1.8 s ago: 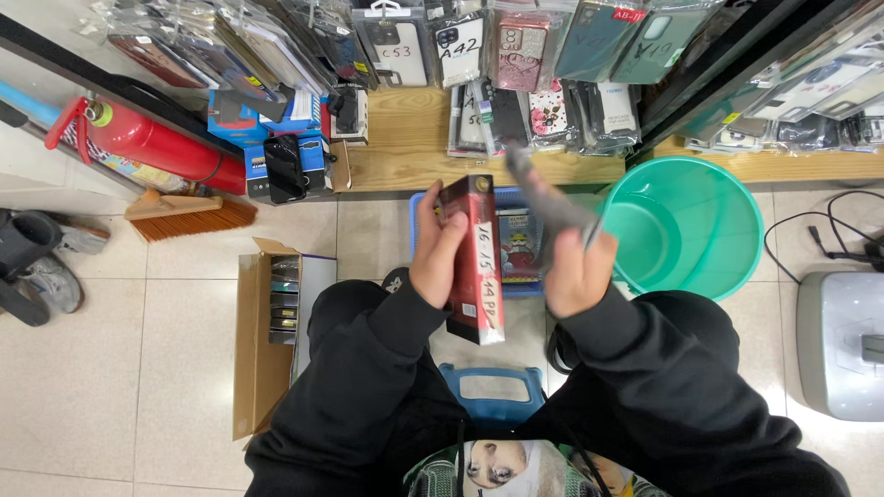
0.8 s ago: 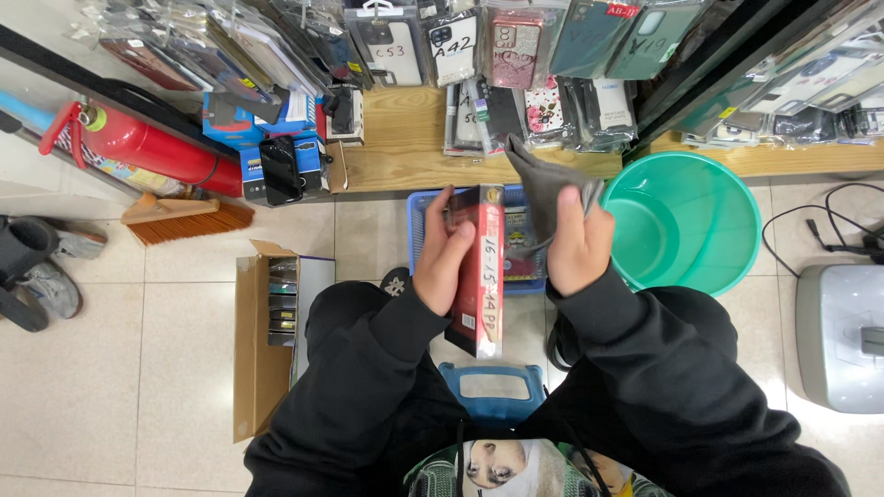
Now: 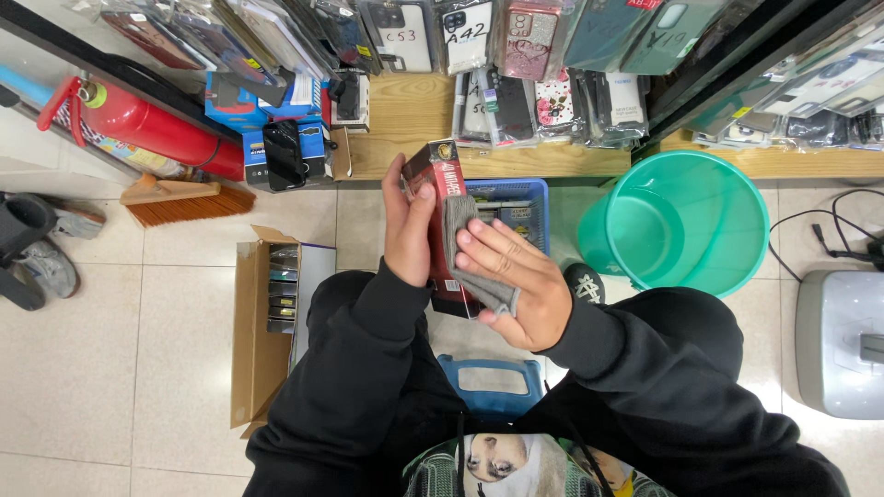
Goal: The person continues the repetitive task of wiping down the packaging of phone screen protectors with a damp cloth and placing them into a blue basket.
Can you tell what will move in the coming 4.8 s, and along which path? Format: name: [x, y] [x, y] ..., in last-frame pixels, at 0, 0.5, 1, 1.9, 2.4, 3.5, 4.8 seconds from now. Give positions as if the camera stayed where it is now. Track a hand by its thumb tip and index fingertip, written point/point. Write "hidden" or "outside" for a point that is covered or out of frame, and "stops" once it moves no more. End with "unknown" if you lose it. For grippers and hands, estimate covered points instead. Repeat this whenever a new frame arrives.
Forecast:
red and black screen protector box: [441, 228] [456, 237] [444, 230] [401, 201] [427, 215] [459, 236] [408, 203]
gray cleaning cloth: [470, 262] [500, 223] [480, 252] [501, 276] [477, 269] [497, 238] [466, 288]
left hand: [426, 186]/[399, 153] [434, 192]/[413, 159] [428, 189]/[395, 159] [363, 163]/[332, 144] [412, 183]/[361, 151] [455, 198]/[410, 159] [378, 171]/[358, 152]
right hand: [482, 320]/[457, 255] [505, 261]/[491, 205] [481, 295]/[463, 244] [535, 278]/[476, 260] [488, 307]/[462, 250] [510, 297]/[477, 239] [472, 357]/[444, 292]

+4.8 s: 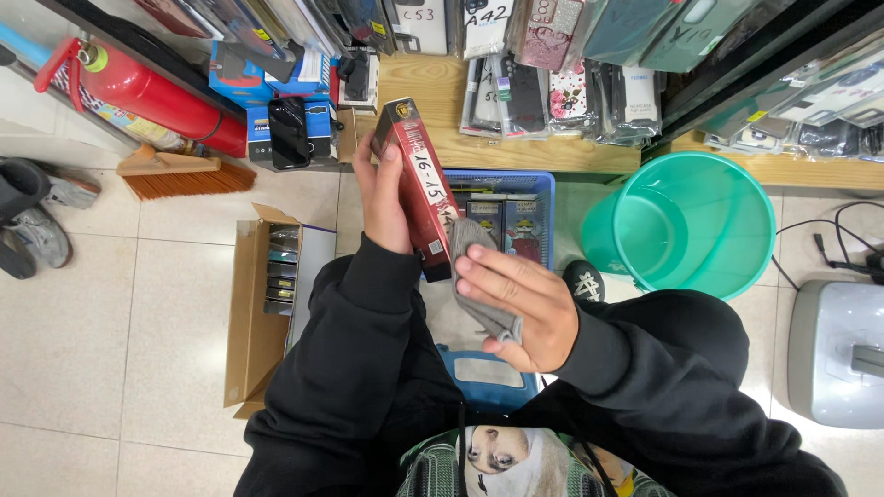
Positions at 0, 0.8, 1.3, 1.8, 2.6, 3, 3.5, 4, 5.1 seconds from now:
red and black screen protector box: [418, 189] [438, 190] [515, 274] [479, 201] [510, 250] [419, 168] [508, 262] [440, 200] [443, 183]
gray cleaning cloth: [481, 279] [469, 263] [537, 202] [565, 187] [568, 196] [510, 241] [568, 201] [484, 284] [538, 235]
left hand: [390, 154]/[369, 133] [393, 172]/[455, 148] [499, 228]/[534, 206] [463, 196]/[464, 156] [500, 224]/[514, 195] [404, 145]/[418, 138] [512, 250]/[512, 207] [403, 187]/[452, 186] [423, 173]/[363, 135]
right hand: [484, 349]/[457, 282] [457, 334]/[433, 268] [527, 238]/[533, 166] [586, 215]/[599, 195] [562, 239]/[565, 158] [517, 287]/[500, 223] [573, 243]/[560, 185] [507, 389]/[463, 331] [516, 217]/[505, 208]

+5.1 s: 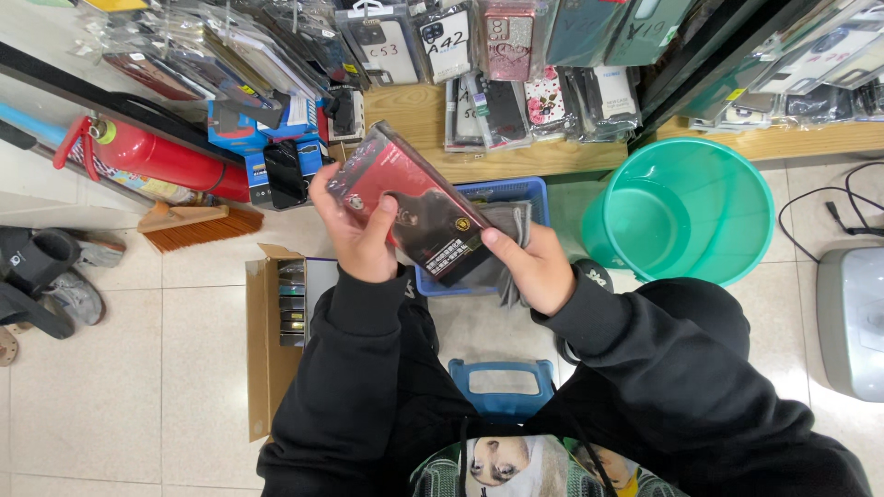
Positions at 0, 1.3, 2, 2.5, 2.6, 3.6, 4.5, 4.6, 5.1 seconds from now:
red and black screen protector box: [412, 204] [493, 288] [459, 337] [489, 243] [473, 253] [491, 255] [491, 259] [493, 261] [457, 241]
gray cleaning cloth: [508, 242] [520, 187] [471, 240] [554, 188] [508, 228] [514, 205] [513, 218] [519, 218] [497, 254]
left hand: [391, 197]/[333, 170] [464, 242]/[496, 202] [440, 236]/[467, 190] [504, 288]/[467, 193] [504, 294]/[466, 204] [506, 302]/[485, 229] [516, 302]/[486, 233] [519, 305]/[492, 236] [495, 274]/[462, 210]
right hand: [484, 227]/[474, 220] [538, 173]/[496, 160] [445, 327]/[424, 269] [581, 190]/[525, 166] [555, 294]/[498, 234] [532, 227]/[498, 200] [543, 248]/[500, 221] [541, 232]/[505, 208] [525, 300]/[483, 254]

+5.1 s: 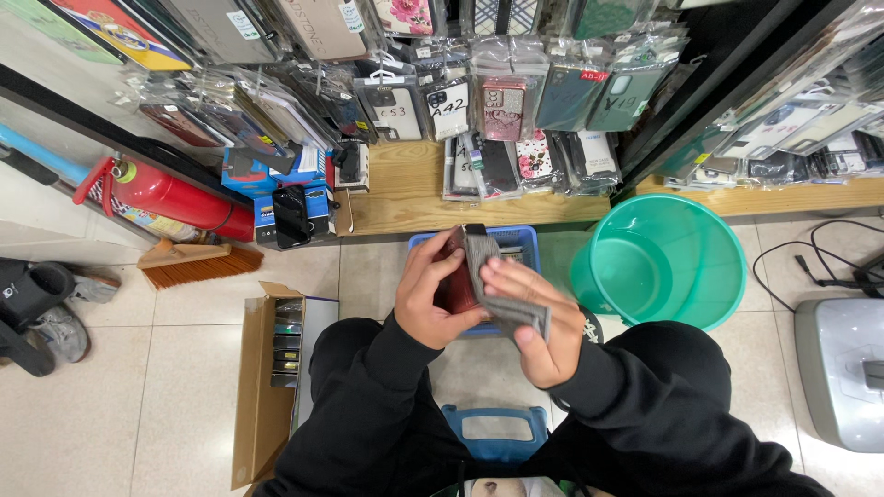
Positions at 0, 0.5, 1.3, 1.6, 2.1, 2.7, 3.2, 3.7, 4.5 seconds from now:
red and black screen protector box: [460, 279] [488, 292] [460, 274] [468, 283] [474, 275] [451, 248] [467, 304] [421, 247] [457, 276]
gray cleaning cloth: [497, 290] [513, 254] [496, 283] [500, 272] [524, 264] [456, 291] [515, 245] [506, 258] [540, 220]
left hand: [494, 310]/[464, 252] [514, 332]/[487, 270] [495, 307]/[463, 251] [499, 311]/[468, 255] [483, 309]/[462, 251] [423, 265]/[468, 251] [423, 259]/[465, 251] [391, 246]/[410, 218] [488, 305]/[472, 255]
right hand: [523, 331]/[484, 290] [536, 274]/[499, 256] [524, 322]/[486, 285] [527, 297]/[488, 272] [566, 244]/[540, 262] [441, 356]/[421, 302] [547, 225]/[523, 228] [519, 223]/[505, 234] [534, 234]/[533, 205]

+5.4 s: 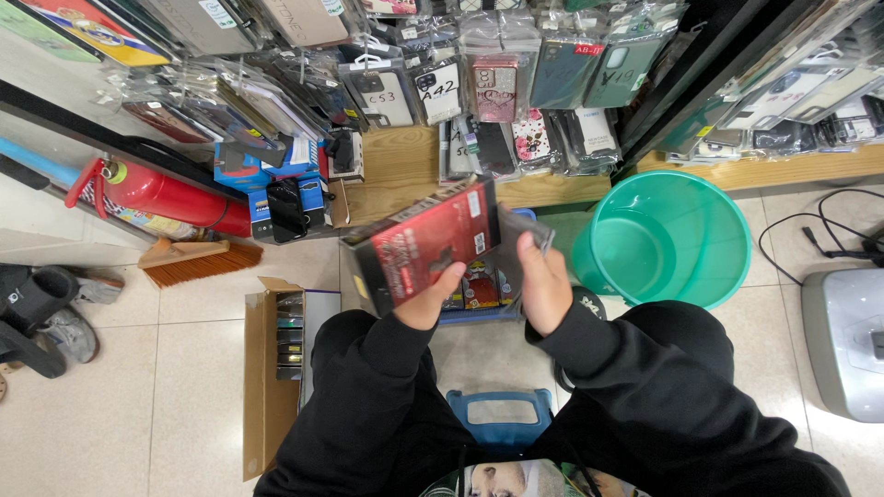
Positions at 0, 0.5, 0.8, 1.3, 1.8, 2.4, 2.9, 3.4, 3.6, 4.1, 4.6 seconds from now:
red and black screen protector box: [425, 244] [462, 260] [463, 263] [371, 225] [378, 213] [451, 215] [507, 213] [498, 225] [495, 229] [501, 233] [490, 222]
gray cleaning cloth: [522, 255] [535, 223] [512, 257] [507, 219] [489, 52] [500, 48] stops
left hand: [472, 270]/[438, 230] [488, 281]/[472, 237] [482, 280]/[463, 228] [423, 223]/[365, 206] [409, 228]/[406, 229] [456, 233]/[434, 197] [511, 249]/[484, 185] [490, 253]/[486, 202] [488, 255]/[485, 206] [507, 268]/[488, 206] [494, 261]/[463, 182]
right hand: [516, 220]/[486, 207] [574, 190]/[540, 185] [521, 210]/[502, 216] [543, 174]/[524, 185] [544, 24]/[541, 24] [500, 199]/[500, 171] [531, 233]/[530, 197] [514, 226]/[519, 218] [521, 222]/[521, 227] [539, 203]/[527, 196] [538, 205]/[537, 177]

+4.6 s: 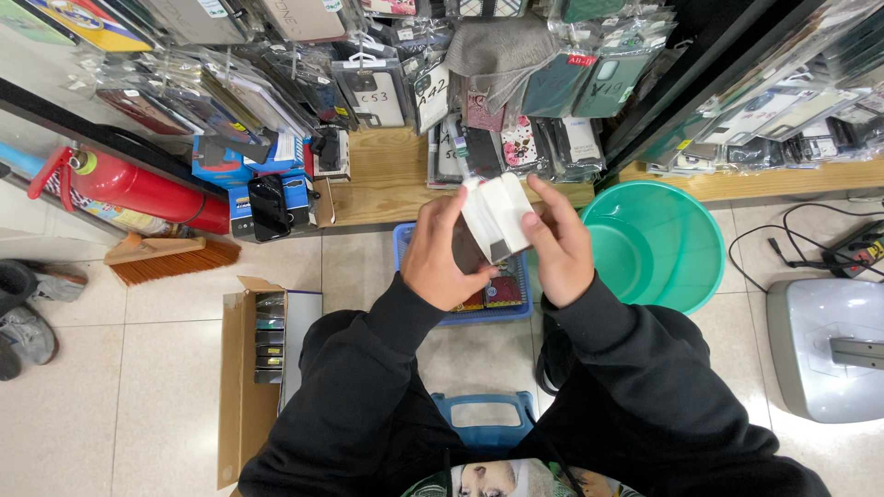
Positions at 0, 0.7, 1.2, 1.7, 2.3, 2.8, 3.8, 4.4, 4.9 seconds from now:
red and black screen protector box: [486, 228] [472, 222] [475, 230] [471, 231] [459, 223] [480, 169] [423, 133] [358, 154] [431, 278]
white screen protector pack: hidden hidden hidden hidden hidden hidden [494, 174] [564, 140] [559, 154]
left hand: [489, 267]/[462, 187] [476, 254]/[439, 178] [486, 264]/[434, 190] [493, 287]/[425, 196] [468, 259]/[412, 191] [449, 214]/[389, 172] [395, 129]/[362, 124] [319, 167]/[293, 179] [438, 300]/[429, 306]
right hand: [534, 213]/[534, 185] [487, 255]/[502, 243] [490, 249]/[519, 245] [500, 241]/[528, 240] [478, 242]/[505, 211] [547, 186]/[565, 168] [498, 128]/[480, 138] [603, 141]/[599, 144] [597, 157]/[591, 149]

